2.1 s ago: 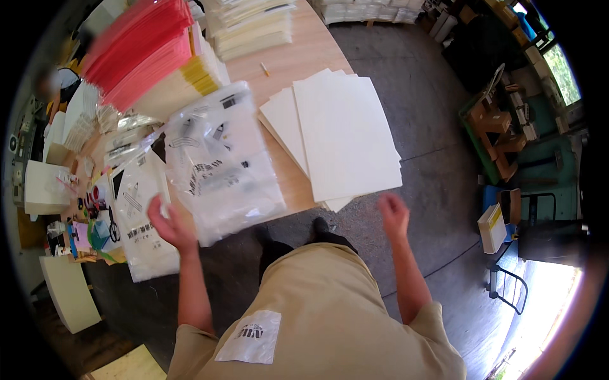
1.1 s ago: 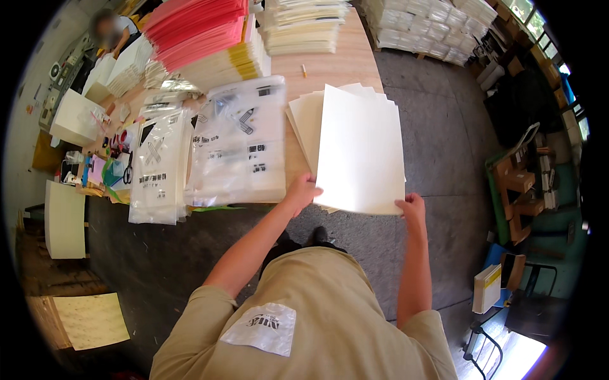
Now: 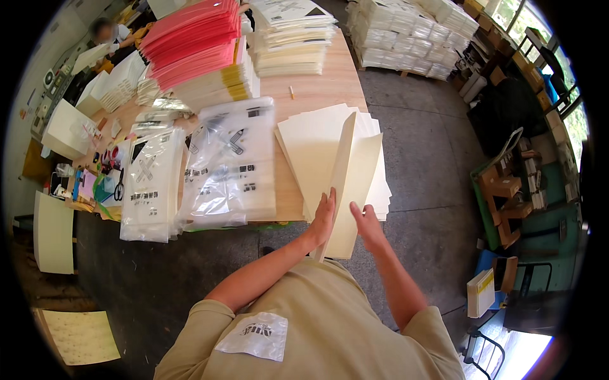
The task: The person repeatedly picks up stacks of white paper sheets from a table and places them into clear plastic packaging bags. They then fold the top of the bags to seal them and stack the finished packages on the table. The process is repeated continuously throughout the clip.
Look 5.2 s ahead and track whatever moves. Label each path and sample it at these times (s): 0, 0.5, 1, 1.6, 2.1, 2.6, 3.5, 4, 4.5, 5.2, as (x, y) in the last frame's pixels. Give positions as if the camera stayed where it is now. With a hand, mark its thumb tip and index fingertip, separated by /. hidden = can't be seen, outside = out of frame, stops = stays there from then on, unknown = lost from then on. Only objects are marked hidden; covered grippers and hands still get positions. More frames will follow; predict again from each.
bunch of white paper sheets: (348, 185) (346, 190) (343, 174) (286, 176) (291, 201) (251, 241) (252, 177) (250, 157) (234, 159) (247, 169)
printed clear plastic bag: (219, 169) (219, 169) (219, 169) (219, 169) (221, 176) (226, 162) (250, 173) (256, 154) (240, 157) (249, 168)
left hand: (336, 202)/(332, 189) (348, 218)/(323, 192) (338, 206)/(330, 172) (297, 202)/(276, 183) (201, 215)/(204, 208) (222, 188)/(221, 188) (257, 283)/(263, 262) (229, 246)/(224, 228) (226, 242)/(216, 227) (226, 244)/(224, 238)
right hand: (351, 205)/(356, 208) (342, 223)/(350, 208) (351, 239)/(356, 211) (319, 203)/(315, 195) (331, 243)/(331, 232) (284, 282)/(287, 273) (258, 210)/(265, 206) (258, 183)/(265, 171) (235, 182)/(252, 177) (249, 190)/(264, 184)

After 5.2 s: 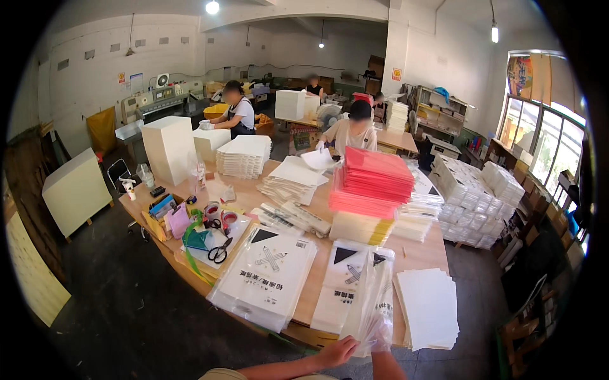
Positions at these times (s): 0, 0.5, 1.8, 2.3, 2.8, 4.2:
bunch of white paper sheets: (369, 299) (363, 299) (356, 298) (352, 309) (354, 310) (265, 270)
printed clear plastic bag: (369, 299) (363, 299) (356, 300) (352, 312) (353, 313) (264, 273)
left hand: (356, 349)/(357, 345) (341, 335)/(341, 332) (312, 341)/(315, 337) (308, 340)/(310, 341) (311, 342)/(313, 344) (222, 289)/(221, 284)
right hand: (369, 315)/(378, 314) (366, 321)/(383, 317) (380, 348)/(379, 352) (379, 347)/(374, 349) (380, 349)/(377, 355) (316, 350)/(315, 348)

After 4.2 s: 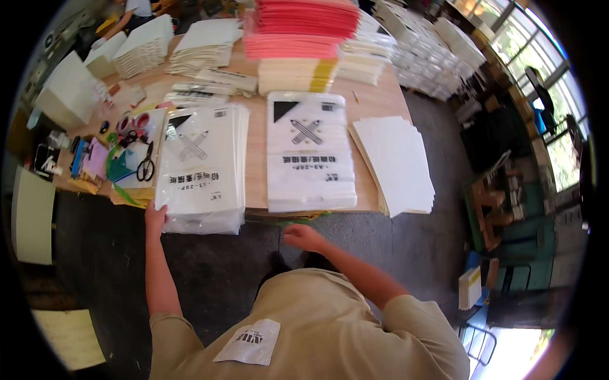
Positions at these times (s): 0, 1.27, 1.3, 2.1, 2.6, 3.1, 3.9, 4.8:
printed clear plastic bag: (309, 150) (311, 146) (310, 146) (309, 150) (314, 150) (323, 148) (349, 153) (357, 152)
left hand: (165, 206)/(162, 201) (295, 186)/(288, 186) (296, 186)/(289, 185) (298, 176)/(290, 176) (308, 175)/(310, 171) (331, 178)/(330, 175) (360, 196)/(363, 187) (376, 214)/(382, 210)
right hand: (285, 236)/(283, 233) (338, 200)/(327, 205) (332, 197)/(321, 202) (319, 202)/(314, 208) (321, 210)/(314, 214) (336, 200)/(332, 192) (340, 170)/(343, 159) (332, 112)/(339, 104)

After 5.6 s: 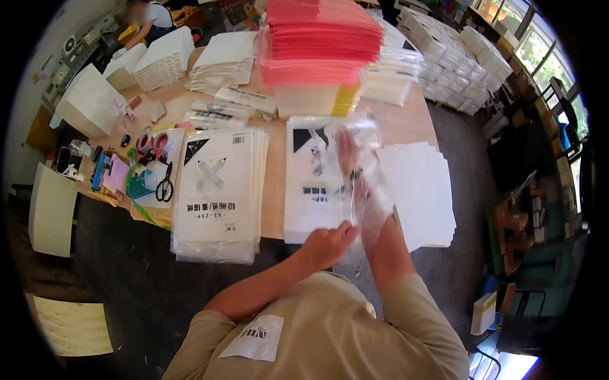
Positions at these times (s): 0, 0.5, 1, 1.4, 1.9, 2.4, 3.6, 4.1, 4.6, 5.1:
bunch of white paper sheets: (419, 193) (419, 193) (419, 193) (419, 193) (419, 193) (419, 193) (405, 225) (425, 211) (450, 191) (421, 228)
printed clear plastic bag: (362, 180) (348, 178) (344, 170) (341, 169) (346, 180) (348, 185) stops
left hand: (344, 237)/(350, 232) (333, 188)/(331, 187) (341, 192)/(342, 187) (333, 192)/(333, 186) (331, 228)/(333, 208) (342, 243)/(325, 223) (389, 243)/(389, 231) (415, 241)/(411, 215) (438, 273)/(442, 240) (439, 259)/(427, 227)
right hand: (340, 141)/(345, 127) (386, 192)/(388, 184) (355, 214)/(377, 202) (327, 219)/(352, 190) (367, 231)/(375, 213) (405, 253)/(411, 243) (447, 244)/(439, 247) (448, 231)/(441, 229) (448, 237)/(448, 224) (433, 267)/(432, 248)

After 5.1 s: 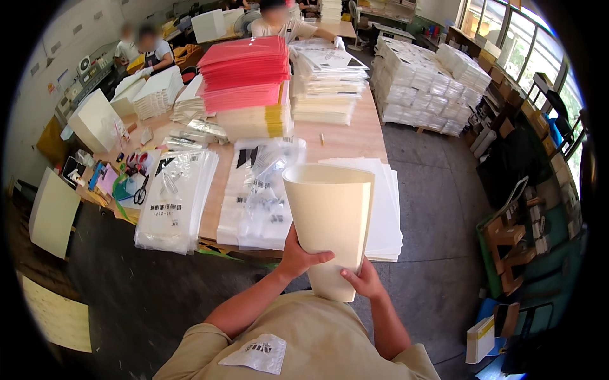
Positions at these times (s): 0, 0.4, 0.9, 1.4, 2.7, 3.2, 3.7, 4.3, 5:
bunch of white paper sheets: (331, 228) (369, 218) (356, 241) (297, 271) (289, 265) (298, 229) (306, 209) (257, 214) (254, 219)
printed clear plastic bag: (264, 192) (264, 192) (267, 194) (265, 184) (266, 199) (287, 222) (290, 207) (256, 214) (253, 221)
left hand: (333, 254)/(318, 218) (315, 253)/(297, 221) (245, 234)/(237, 218) (265, 206)/(253, 204) (279, 233)/(276, 229) (298, 291)/(303, 288) (284, 283)/(283, 282) (253, 250)/(260, 244) (223, 266)/(215, 254)
right hand: (342, 269)/(345, 250) (371, 257)/(373, 245) (366, 267)/(370, 255) (318, 307)/(324, 293) (290, 312)/(300, 304) (285, 267)/(292, 261) (287, 225)/(293, 215) (274, 217)/(277, 206) (298, 265)/(295, 270)

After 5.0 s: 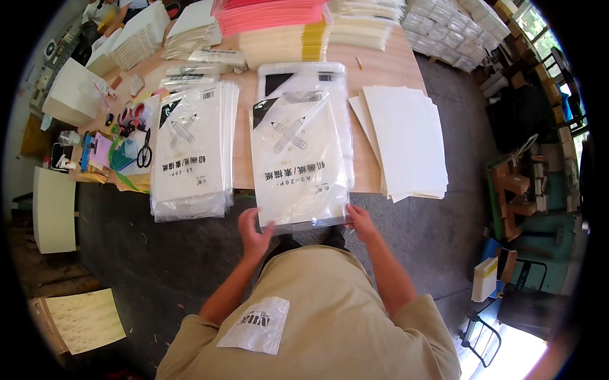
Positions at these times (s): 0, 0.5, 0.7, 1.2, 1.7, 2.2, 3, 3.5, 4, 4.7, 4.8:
bunch of white paper sheets: (298, 159) (297, 139) (301, 152) (305, 148) (286, 134) (188, 144) stops
printed clear plastic bag: (298, 161) (297, 142) (302, 156) (306, 153) (286, 139) (189, 149) stops
printed clear plastic bag: (303, 80) (303, 80) (303, 80) (303, 80) (303, 80) (303, 80) (303, 80) (303, 80) (303, 125) (306, 134) (306, 132)
left hand: (273, 221)/(260, 209) (255, 184)/(256, 177) (268, 213)/(270, 213) (264, 195)/(269, 196) (251, 191)/(249, 177) (164, 188)/(162, 181) (205, 190)/(191, 174) (288, 194)/(291, 187) (292, 173)/(286, 171) (282, 126)/(274, 126) (280, 125)/(275, 121)
right hand: (349, 205)/(344, 210) (360, 167)/(357, 176) (351, 200)/(350, 208) (356, 188)/(349, 194) (343, 185)/(341, 177) (225, 178)/(229, 177) (356, 213)/(355, 212) (367, 215)/(364, 215) (353, 202)/(349, 201) (323, 188)/(320, 190) (324, 189)/(320, 193)

